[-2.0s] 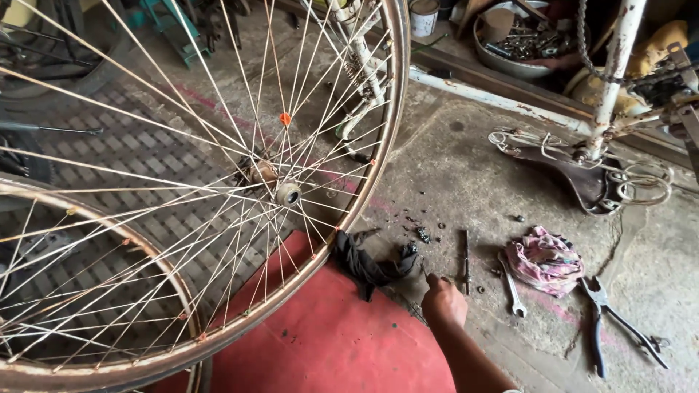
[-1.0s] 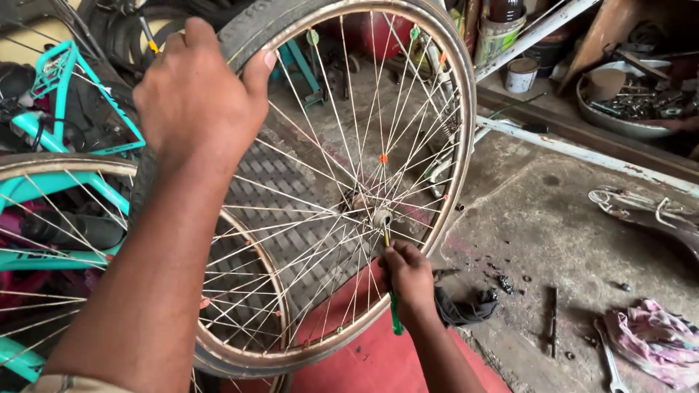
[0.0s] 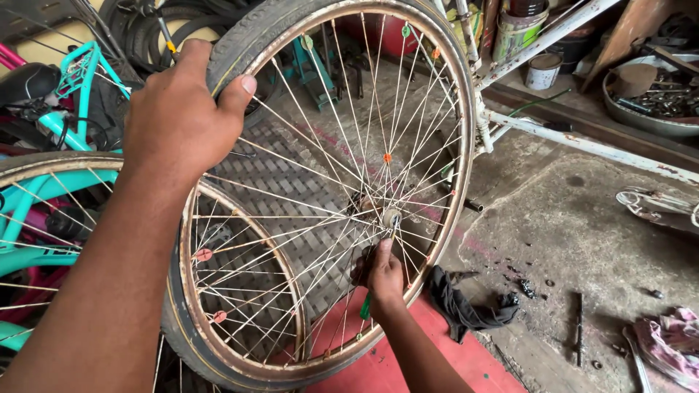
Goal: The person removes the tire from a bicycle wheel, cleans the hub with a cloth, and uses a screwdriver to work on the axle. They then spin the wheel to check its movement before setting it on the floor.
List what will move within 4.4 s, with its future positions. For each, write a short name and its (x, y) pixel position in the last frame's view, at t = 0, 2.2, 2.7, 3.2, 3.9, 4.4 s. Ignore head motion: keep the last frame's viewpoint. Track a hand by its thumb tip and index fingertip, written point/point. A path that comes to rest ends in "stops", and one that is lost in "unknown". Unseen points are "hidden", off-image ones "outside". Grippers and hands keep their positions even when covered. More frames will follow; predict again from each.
rusty spoked bicycle wheel with gray tire: (369, 207) hidden (412, 251) (402, 227) (360, 206) (336, 214)
green-handled screwdriver with yellow shaft: (378, 271) (618, 317) outside (693, 47) (447, 158) (410, 272)
right hand: (389, 239)/(367, 258) (589, 314)/(588, 308) outside (682, 40)/(661, 47) (433, 135)/(421, 137) (399, 252)/(397, 246)

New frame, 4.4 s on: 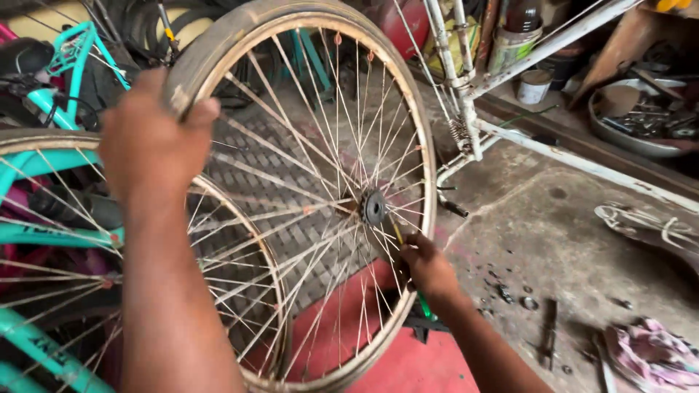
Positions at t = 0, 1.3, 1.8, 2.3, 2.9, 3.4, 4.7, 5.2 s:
rusty spoked bicycle wheel with gray tire: (352, 203) (350, 203) (348, 203) (352, 206) (351, 206) (351, 204) (371, 213) (371, 207)
green-handled screwdriver with yellow shaft: (411, 267) (377, 256) (386, 250) (391, 247) (389, 248) (388, 243) (416, 274) (382, 269)
left hand: (210, 104)/(171, 77) (187, 122)/(160, 97) (184, 121)/(158, 99) (189, 119)/(164, 95) (191, 122)/(166, 98) (191, 116)/(165, 92) (232, 106)/(199, 68) (225, 99)/(193, 62)
right hand: (401, 247)/(399, 243) (376, 237)/(365, 256) (380, 241)/(382, 249) (379, 241)/(388, 249) (367, 244)/(388, 241) (361, 251)/(384, 241) (416, 275)/(410, 268) (389, 269)/(372, 262)

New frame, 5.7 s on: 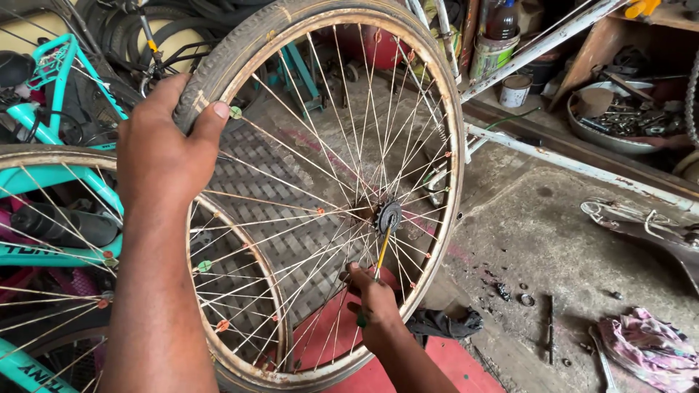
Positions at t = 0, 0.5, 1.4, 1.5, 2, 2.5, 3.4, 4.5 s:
rusty spoked bicycle wheel with gray tire: (366, 212) (367, 214) (366, 210) (367, 211) (363, 210) (360, 209) (363, 218) (341, 219)
green-handled screwdriver with yellow shaft: (375, 277) (370, 276) (390, 270) (389, 273) (386, 270) (385, 267) (390, 270) (375, 284)
left hand: (223, 107)/(194, 77) (233, 111)/(199, 75) (213, 112)/(185, 84) (217, 111)/(186, 82) (211, 110)/(183, 82) (209, 110)/(178, 82) (220, 130)/(183, 90) (172, 117)/(156, 114)
right hand: (356, 266)/(350, 271) (358, 258)/(349, 278) (376, 270)/(382, 274) (376, 271)/(377, 273) (372, 265)/(379, 275) (383, 261)/(372, 277) (388, 263)/(374, 275) (374, 274)/(363, 286)

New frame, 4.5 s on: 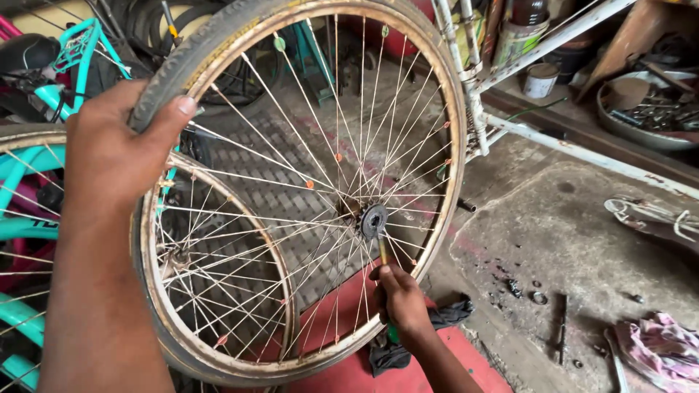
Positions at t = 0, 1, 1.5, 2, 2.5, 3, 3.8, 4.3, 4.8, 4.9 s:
rusty spoked bicycle wheel with gray tire: (352, 211) (352, 209) (352, 210) (373, 202) (386, 205) (368, 207) (343, 202) (341, 203) stops
green-handled screwdriver with yellow shaft: (386, 277) (360, 272) (382, 277) (451, 349) (478, 347) (406, 272) (380, 257) (382, 256) (379, 252) (377, 252)
left hand: (187, 104)/(172, 100) (192, 111)/(177, 103) (188, 111)/(172, 102) (213, 104)/(203, 91) (237, 96)/(228, 77) (239, 84)/(211, 73) (188, 98)/(170, 92) (184, 100)/(167, 84) (174, 100)/(157, 95) (174, 100)/(160, 94)
right hand: (385, 268)/(373, 279) (366, 251)/(358, 257) (379, 268)/(371, 276) (443, 340)/(452, 343) (469, 346)/(476, 345) (400, 258)/(395, 267) (381, 241)/(369, 262) (352, 248)/(372, 250) (355, 242)/(373, 244) (363, 241)/(376, 244)

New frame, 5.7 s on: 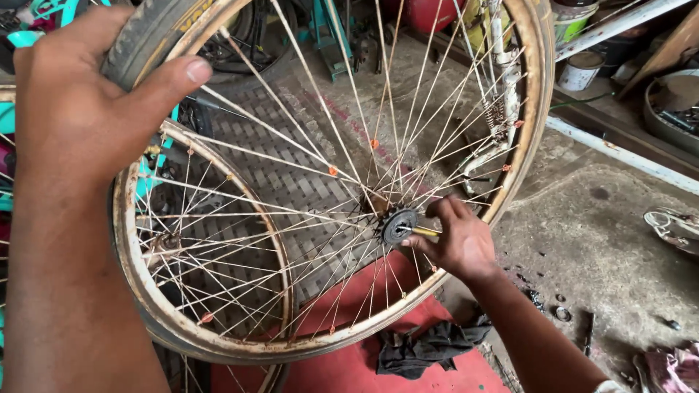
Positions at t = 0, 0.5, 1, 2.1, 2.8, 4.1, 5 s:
rusty spoked bicycle wheel with gray tire: (378, 206) (385, 201) (398, 196) (399, 210) (390, 207) (374, 209) (372, 210)
green-handled screwdriver with yellow shaft: (437, 234) (433, 241) (436, 249) (457, 289) (387, 278) (370, 273) (380, 255)
left hand: (195, 70)/(164, 19) (410, 211)/(379, 149) (405, 259)/(394, 202) (186, 11)/(169, 21) (193, 43)/(178, 53) (183, 90)/(164, 97) (182, 93)/(148, 95)
right hand: (406, 240)/(432, 214) (407, 243)/(427, 216) (411, 249)/(439, 235) (454, 288)/(449, 273) (390, 267)/(376, 271) (380, 252)/(363, 257) (380, 246)/(365, 256)

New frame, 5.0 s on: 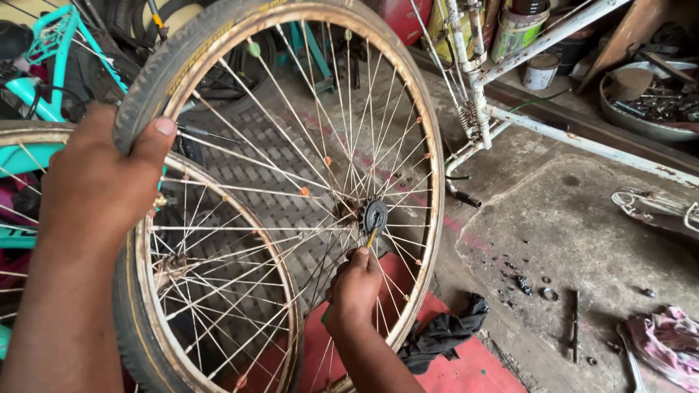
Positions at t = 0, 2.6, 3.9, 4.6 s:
rusty spoked bicycle wheel with gray tire: (348, 212) hidden (372, 213) (331, 221)
green-handled screwdriver with yellow shaft: (364, 255) hidden (541, 327) (541, 327)
black cloth rag: (446, 333) (519, 353) (423, 286) (374, 310)
dark metal axle rod: (576, 325) (576, 325) (424, 225) (371, 247)
right hand: (364, 247)/(350, 258) (555, 341)/(577, 346) (436, 257)/(436, 262) (379, 262)/(373, 281)

